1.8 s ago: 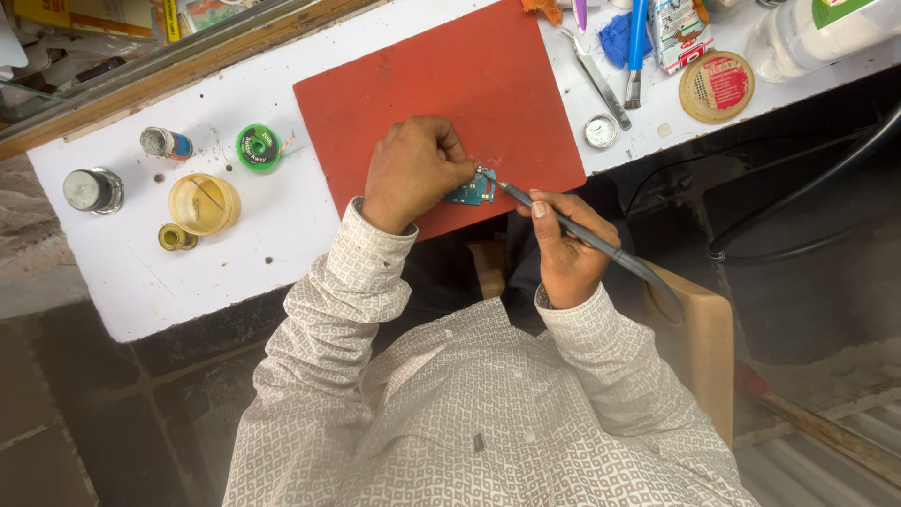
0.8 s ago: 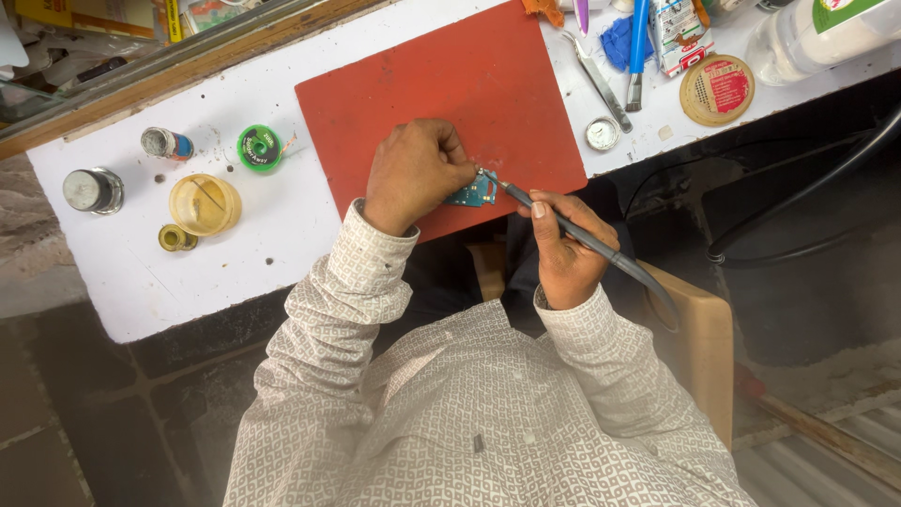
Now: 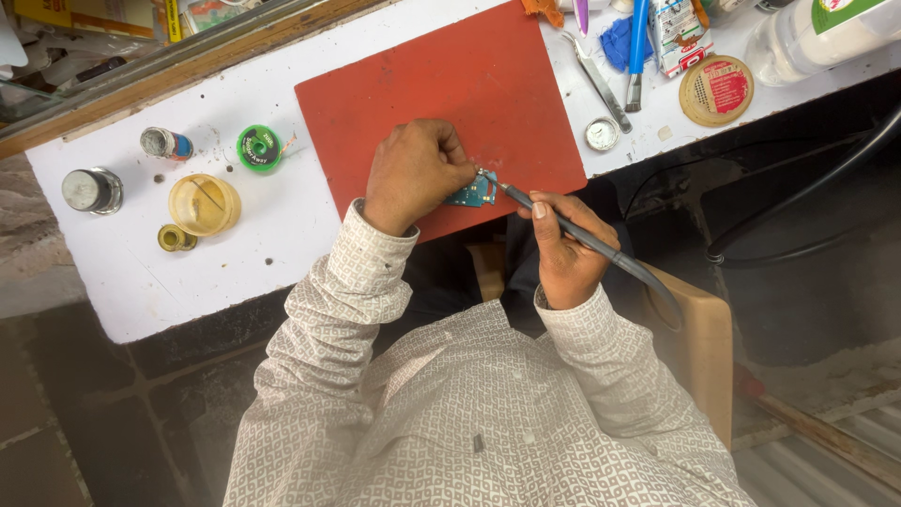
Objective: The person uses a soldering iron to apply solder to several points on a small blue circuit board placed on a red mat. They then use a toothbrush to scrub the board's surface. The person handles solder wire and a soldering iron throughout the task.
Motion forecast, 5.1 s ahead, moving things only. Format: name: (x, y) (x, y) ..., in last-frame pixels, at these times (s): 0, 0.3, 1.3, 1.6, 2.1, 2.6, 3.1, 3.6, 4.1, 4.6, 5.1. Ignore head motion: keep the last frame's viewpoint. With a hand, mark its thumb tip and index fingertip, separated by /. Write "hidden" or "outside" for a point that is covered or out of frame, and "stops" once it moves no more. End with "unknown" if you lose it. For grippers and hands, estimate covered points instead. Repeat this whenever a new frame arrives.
small blue circuit board: (472, 193) (472, 194) (471, 192) (471, 191) (471, 190) (472, 190) (450, 186) (463, 197) (461, 207) (480, 206) (480, 178)
gray soldering iron: (567, 225) (567, 226) (565, 226) (566, 224) (566, 225) (568, 227) (602, 230) (606, 240) (619, 246) (616, 247) (561, 251)
left hand: (469, 171)/(456, 171) (468, 171)/(455, 171) (468, 170)/(454, 171) (471, 170)/(454, 170) (470, 169)/(453, 170) (470, 170)/(453, 170) (449, 207)/(442, 171) (460, 174)/(415, 138) (434, 194)/(469, 161) (445, 199)/(484, 147) (439, 195)/(429, 164)
right hand: (537, 201)/(533, 193) (537, 202)/(533, 195) (536, 201)/(533, 193) (538, 200)/(534, 192) (537, 203)/(534, 192) (538, 201)/(536, 191) (583, 211)/(580, 197) (590, 220)/(587, 208) (607, 229)/(604, 216) (605, 231)/(601, 219) (543, 239)/(540, 224)

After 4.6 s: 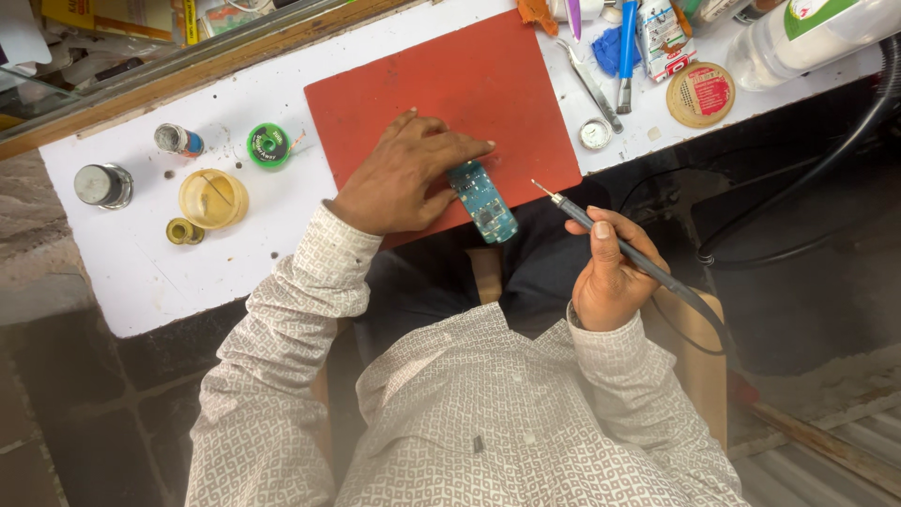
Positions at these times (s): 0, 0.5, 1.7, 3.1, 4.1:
small blue circuit board: (481, 200) (482, 172) stops
gray soldering iron: (612, 238) (560, 242) (539, 234) stops
left hand: (448, 193)/(487, 142) (442, 188)/(433, 158) (451, 190)/(435, 172) stops
right hand: (601, 222)/(598, 211) (542, 230)/(539, 217) (514, 219)/(511, 212) stops

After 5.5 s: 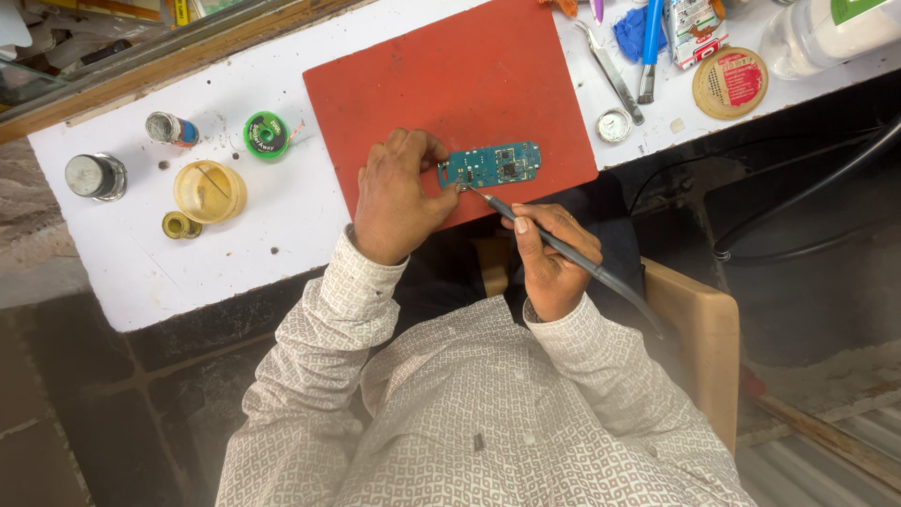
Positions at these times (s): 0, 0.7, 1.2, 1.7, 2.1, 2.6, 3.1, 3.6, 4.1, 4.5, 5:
small blue circuit board: (490, 165) (489, 165) (489, 164) (484, 162) (454, 164) (443, 170) (428, 192) (430, 194) (458, 199) stops
gray soldering iron: (546, 237) (545, 240) (546, 239) (570, 240) (603, 249) (609, 253) (575, 248) (556, 233) (545, 231) stops
left hand: (458, 184)/(442, 164) (456, 185)/(440, 165) (457, 183)/(440, 164) (453, 188)/(432, 168) (445, 187)/(427, 182) (442, 194)/(450, 145) (459, 198)/(395, 171) (437, 192)/(404, 171) (450, 179)/(436, 182) stops
right hand: (518, 217)/(516, 207) (518, 221)/(516, 210) (519, 219)/(516, 209) (546, 222)/(543, 211) (582, 232)/(580, 217) (592, 236)/(589, 223) (555, 232)/(549, 219) (528, 213)/(523, 204) (517, 210)/(514, 200) stops

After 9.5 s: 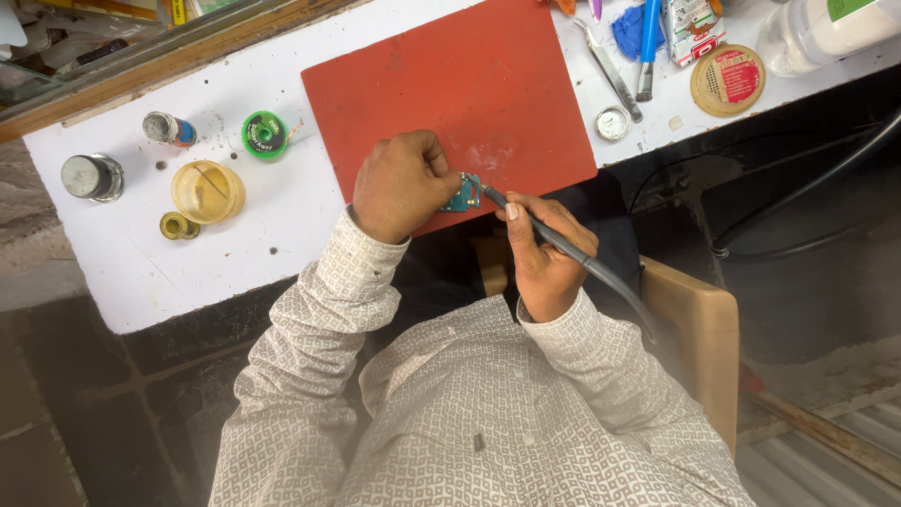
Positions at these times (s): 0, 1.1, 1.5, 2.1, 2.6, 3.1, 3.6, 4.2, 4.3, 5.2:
small blue circuit board: (462, 197) (461, 198) (461, 197) (461, 197) (461, 197) (432, 192) (439, 188) stops
gray soldering iron: (541, 228) (540, 232) (540, 231) (540, 232) (540, 230) (544, 244) (533, 243) stops
left hand: (455, 177)/(438, 182) (453, 177)/(438, 180) (456, 177)/(439, 179) (454, 177)/(438, 180) (455, 177)/(438, 180) (425, 210)/(415, 176) (436, 208)/(427, 181) stops
right hand: (510, 206)/(510, 194) (512, 208)/(511, 199) (511, 205)/(512, 196) (511, 207)/(510, 198) (512, 206)/(511, 197) (514, 233)/(520, 219) (499, 225)/(500, 208) stops

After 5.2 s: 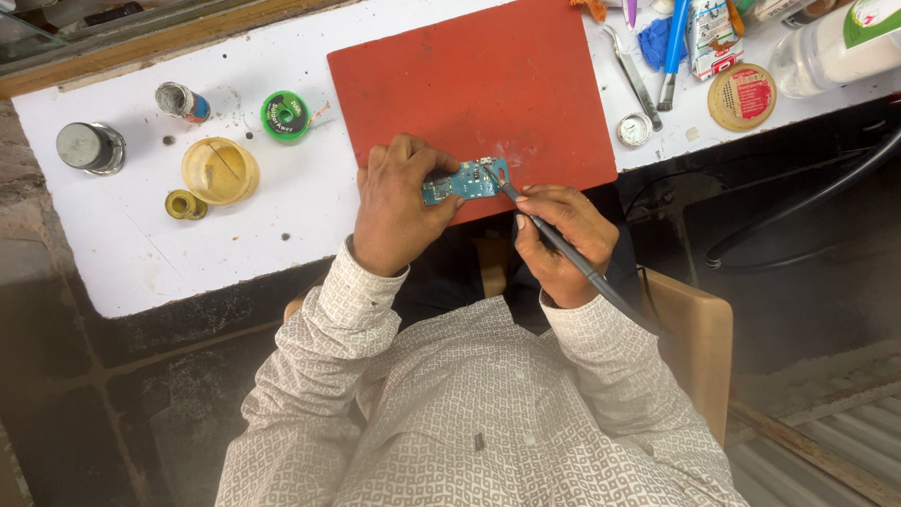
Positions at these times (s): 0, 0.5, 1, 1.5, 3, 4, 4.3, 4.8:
gray soldering iron: (553, 237) (553, 237) (579, 229) (581, 209) (566, 221) stops
right hand: (521, 215)/(524, 199) (523, 214)/(525, 199) (546, 208)/(548, 196) (545, 194)/(545, 180) (537, 204)/(533, 187) (532, 206)/(530, 190) (534, 203)/(531, 188) (539, 201)/(537, 187)

